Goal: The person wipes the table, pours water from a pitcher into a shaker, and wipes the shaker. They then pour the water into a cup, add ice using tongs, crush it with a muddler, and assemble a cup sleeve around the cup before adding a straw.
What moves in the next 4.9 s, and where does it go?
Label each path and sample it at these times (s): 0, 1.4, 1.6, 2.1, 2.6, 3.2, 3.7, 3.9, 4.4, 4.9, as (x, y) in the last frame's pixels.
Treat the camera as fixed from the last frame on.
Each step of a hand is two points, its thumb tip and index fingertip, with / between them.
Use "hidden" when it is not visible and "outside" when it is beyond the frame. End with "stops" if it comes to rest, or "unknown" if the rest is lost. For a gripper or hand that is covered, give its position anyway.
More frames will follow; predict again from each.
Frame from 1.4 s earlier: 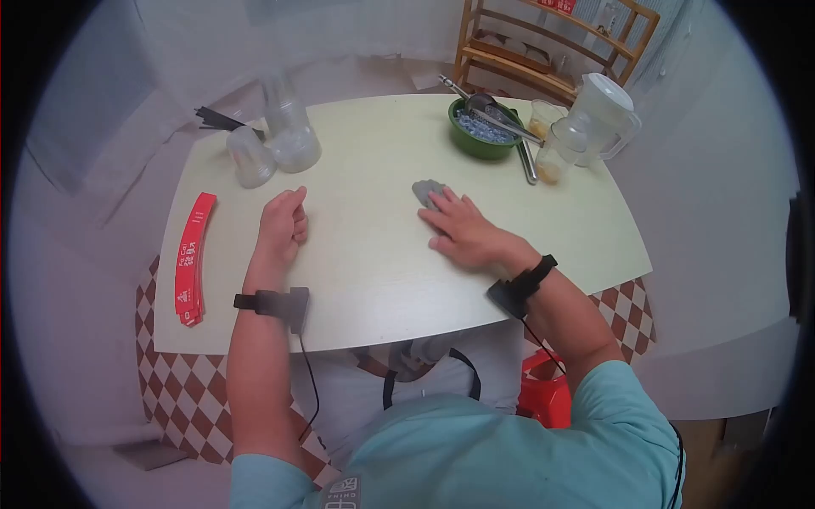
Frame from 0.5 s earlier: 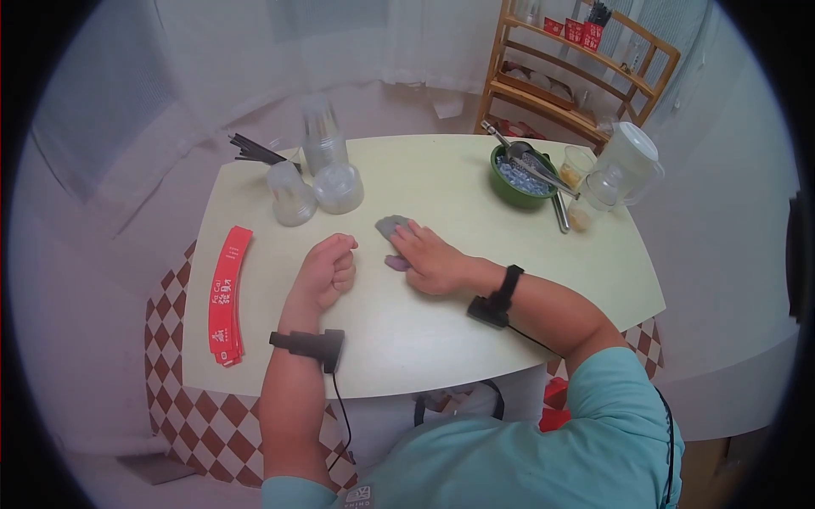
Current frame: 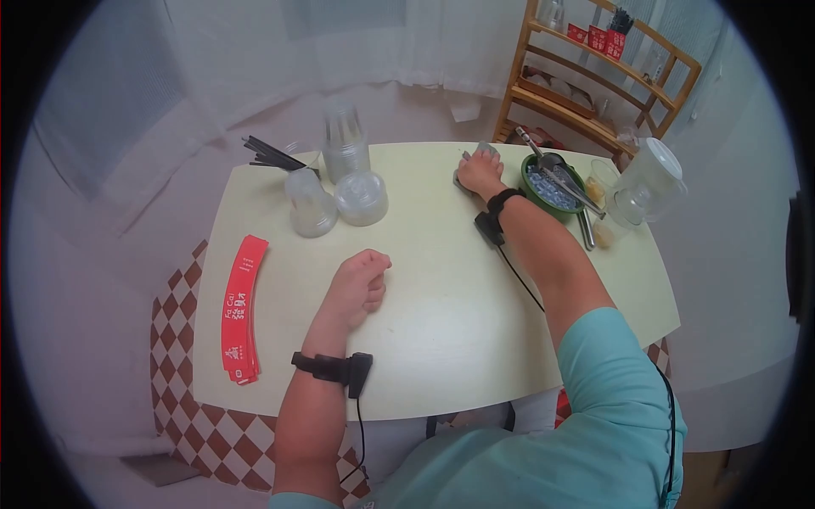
gray cleaning cloth: (479, 160) (484, 163) (431, 159) (485, 228) (450, 278) (523, 242) (373, 300) (400, 306) (578, 279) (366, 254)
left hand: (385, 258)/(385, 266) (387, 257)/(386, 266) (386, 257)/(386, 266) (384, 257)/(385, 266) (378, 254)/(377, 264) (372, 251)/(375, 260) (319, 236)/(324, 247) (311, 239)/(315, 247) (347, 245)/(346, 256) (285, 264)/(277, 260)
right hand: (465, 160)/(482, 151) (475, 161)/(490, 159) (425, 161)/(428, 156) (482, 234)/(476, 220) (453, 263)/(442, 266) (545, 224)/(536, 220) (385, 336)/(364, 331) (417, 338)/(397, 327) (566, 293)/(572, 282) (360, 292)/(350, 265)

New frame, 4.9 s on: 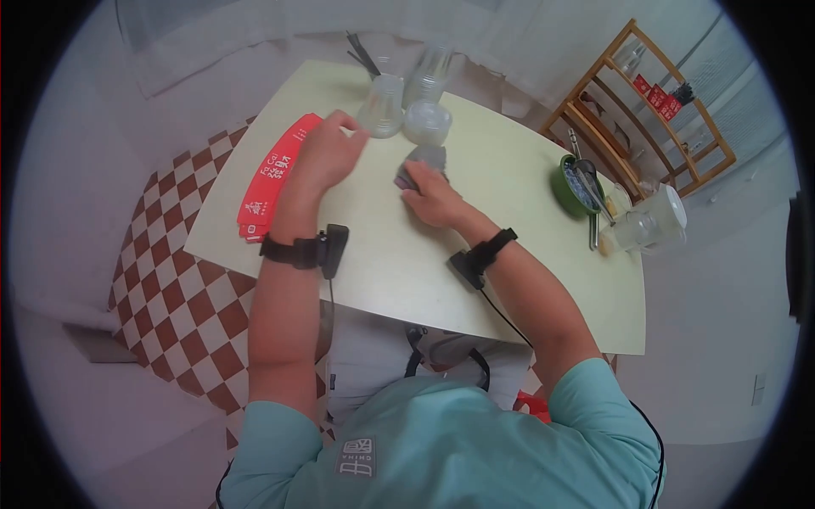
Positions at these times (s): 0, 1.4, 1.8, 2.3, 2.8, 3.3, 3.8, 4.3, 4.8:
gray cleaning cloth: (424, 163) (436, 296) (476, 187) (512, 249) (426, 241) (587, 315) (496, 212) (548, 208) (579, 239)
left hand: (364, 133)/(351, 131) (278, 167)/(275, 150) (344, 194)/(339, 179) (354, 184)/(352, 178) (363, 189)/(355, 178) (372, 189)/(364, 184) (365, 186)/(362, 180) (364, 184)/(361, 180) (488, 197)/(480, 190)
right hand: (405, 192)/(404, 167) (460, 286)/(437, 274) (439, 197)/(445, 182) (491, 278)/(496, 251) (394, 292)/(391, 258) (572, 333)/(582, 313) (466, 242)/(463, 216) (531, 224)/(531, 205) (565, 255)/(565, 239)

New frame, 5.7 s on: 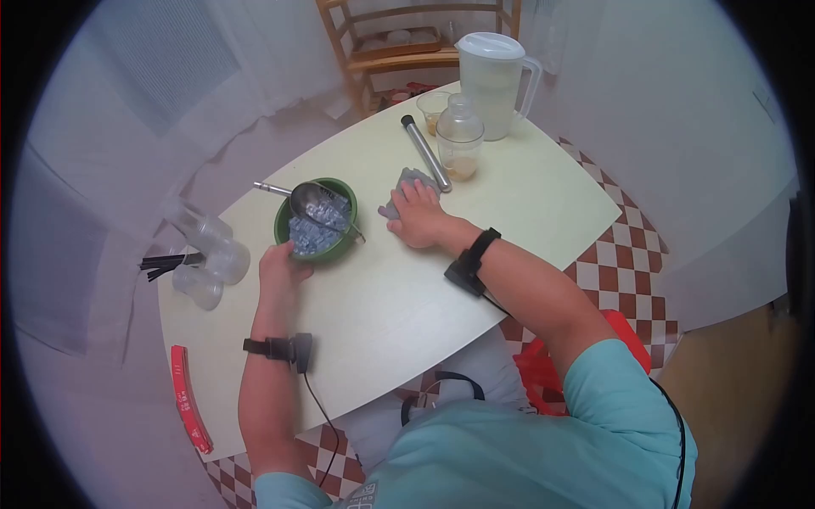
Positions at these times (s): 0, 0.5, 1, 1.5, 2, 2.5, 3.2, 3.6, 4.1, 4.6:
gray cleaning cloth: (410, 190) (363, 130) (381, 193) (494, 233) (507, 156) (521, 177) (493, 174) (549, 144) (538, 227) (557, 189)
green ice bowl with scoop and tongs: (316, 221) (305, 252) (306, 248) (364, 173) (371, 164) stops
clear plastic shaker: (460, 140) (460, 140) (460, 140) (460, 140) (460, 140) (461, 132) (456, 119) (462, 127) stops
left hand: (291, 244)/(294, 246) (272, 268)/(275, 279) (272, 263)/(276, 272) (338, 184)/(342, 194) (421, 145)/(391, 131) (486, 143)/(445, 104) (481, 120)/(434, 85) (486, 135)/(446, 97) (444, 160)/(415, 124) (266, 275)/(259, 264)
right hand: (390, 224)/(395, 193) (340, 152)/(352, 136) (380, 232)/(372, 215) (495, 276)/(485, 243) (482, 174)/(482, 152) (524, 203)/(500, 187) (490, 204)/(466, 190) (528, 161)/(529, 143) (529, 261)/(518, 230) (535, 205)/(538, 179)

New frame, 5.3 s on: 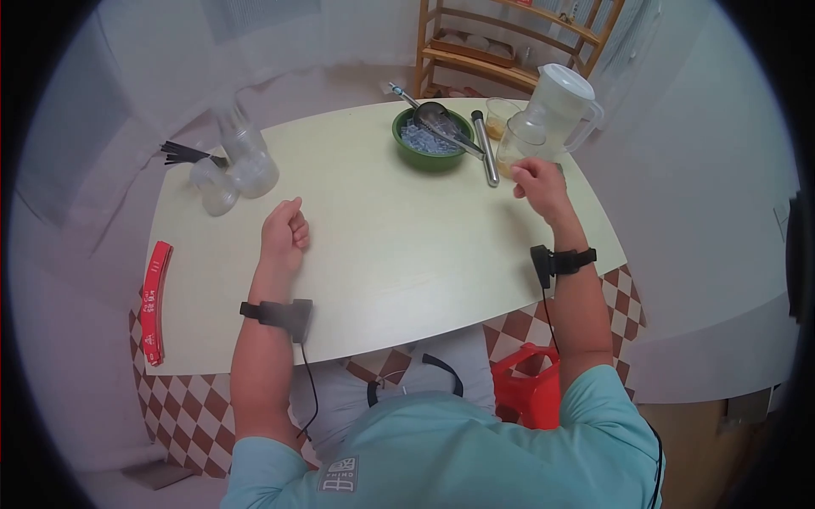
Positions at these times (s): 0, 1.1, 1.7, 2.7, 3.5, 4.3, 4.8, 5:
gray cleaning cloth: hidden (538, 182) (538, 182) (557, 174) (550, 170) (550, 255) (396, 250) (372, 223)
clear plastic shaker: (521, 141) (521, 141) (521, 141) (521, 141) (524, 141) (515, 207) (343, 194) (330, 193)
left hand: (297, 198)/(288, 217) (298, 198)/(293, 216) (307, 208)/(300, 208) (307, 206)/(300, 212) (551, 132)/(521, 101) (536, 219)/(516, 170) (357, 202)/(329, 161) (340, 201)/(310, 163)
right hand: (515, 169)/(513, 172) (404, 206)/(400, 209) (401, 206)/(400, 211) (534, 181)/(544, 172) (533, 179)/(534, 174) (523, 238)/(515, 234) (377, 222)/(373, 222) (373, 193)/(366, 191)

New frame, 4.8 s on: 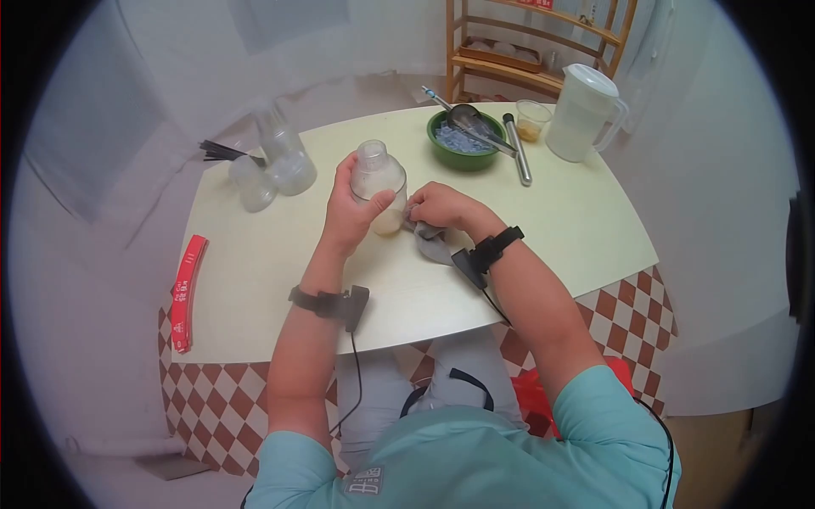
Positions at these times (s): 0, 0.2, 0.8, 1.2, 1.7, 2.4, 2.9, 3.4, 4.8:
gray cleaning cloth: (433, 241) (410, 215) (360, 158) (395, 161) (395, 161) (400, 184) (391, 162) (417, 223) (401, 208)
clear plastic shaker: (381, 188) (368, 188) (385, 201) (390, 192) (388, 195) (377, 187) (371, 176) (379, 189) (356, 170)
left hand: (395, 191)/(368, 155) (379, 191)/(349, 158) (390, 209)/(379, 165) (372, 192)/(367, 164) (389, 211)/(379, 164) (380, 206)/(371, 167) (347, 176)/(357, 162) (366, 188)/(362, 163) (342, 174)/(363, 162)
right hand: (414, 217)/(410, 217) (410, 189)/(403, 188) (386, 166)/(379, 148) (411, 164)/(397, 156) (389, 184)/(396, 155) (401, 176)/(383, 163) (386, 188)/(390, 152) (404, 180)/(389, 190) (394, 175)/(380, 179)

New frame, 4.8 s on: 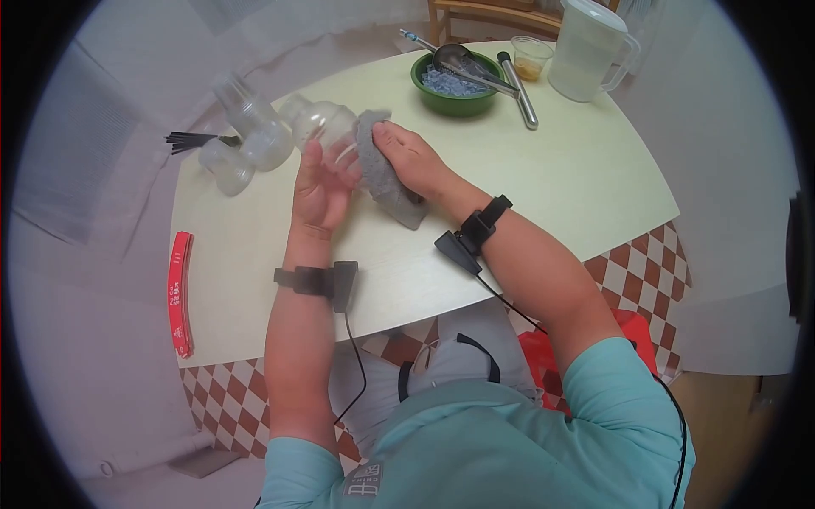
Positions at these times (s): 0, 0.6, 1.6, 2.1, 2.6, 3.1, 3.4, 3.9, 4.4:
gray cleaning cloth: (383, 171) (367, 152) (520, 213) (526, 215) (603, 169) (610, 106) (620, 135) (635, 254) (524, 296)
clear plastic shaker: (329, 132) (307, 130) (390, 140) (474, 107) stops
clear pitcher with white lid: (586, 50) (586, 50) (586, 50) (586, 50) (586, 50) (590, 53) (605, 71) (619, 153) (474, 169)
left hand: (308, 141)/(335, 122) (321, 142)/(309, 113) (397, 153)/(364, 116) (501, 121)/(449, 85) (406, 153)/(391, 141) (361, 162)/(362, 165) (363, 162)/(363, 167) (369, 162)/(368, 167) (334, 156)/(339, 157)
right hand: (373, 132)/(360, 137) (353, 154)/(379, 120) (525, 214)/(516, 196) (522, 216)/(524, 198) (606, 133)/(609, 134) (609, 70)/(620, 57) (620, 94)/(624, 77) (645, 205)/(647, 162) (517, 242)/(515, 198)

